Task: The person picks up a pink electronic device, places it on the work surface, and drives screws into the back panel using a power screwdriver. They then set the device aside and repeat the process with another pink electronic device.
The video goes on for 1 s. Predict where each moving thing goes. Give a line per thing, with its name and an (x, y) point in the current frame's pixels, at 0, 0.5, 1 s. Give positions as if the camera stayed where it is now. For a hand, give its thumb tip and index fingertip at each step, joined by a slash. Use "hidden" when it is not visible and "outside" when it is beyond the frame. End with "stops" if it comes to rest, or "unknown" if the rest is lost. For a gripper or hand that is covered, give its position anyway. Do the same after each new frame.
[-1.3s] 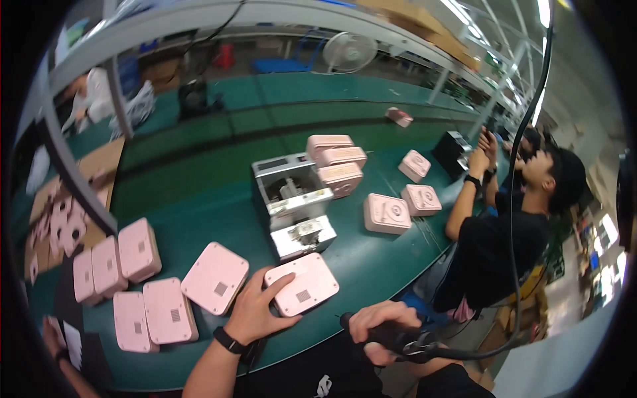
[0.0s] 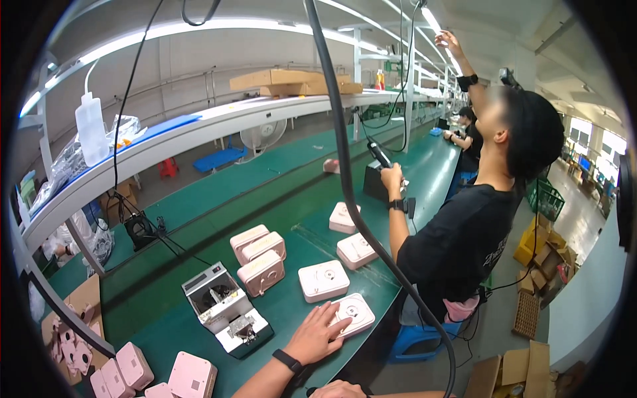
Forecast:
pink square electronic device: (350, 315) (341, 298) (341, 298)
black power screwdriver: hidden outside (345, 376)
left hand: (344, 339)/(350, 319) (323, 333)/(312, 309) outside/(184, 378)
right hand: outside outside (321, 387)/(325, 365)

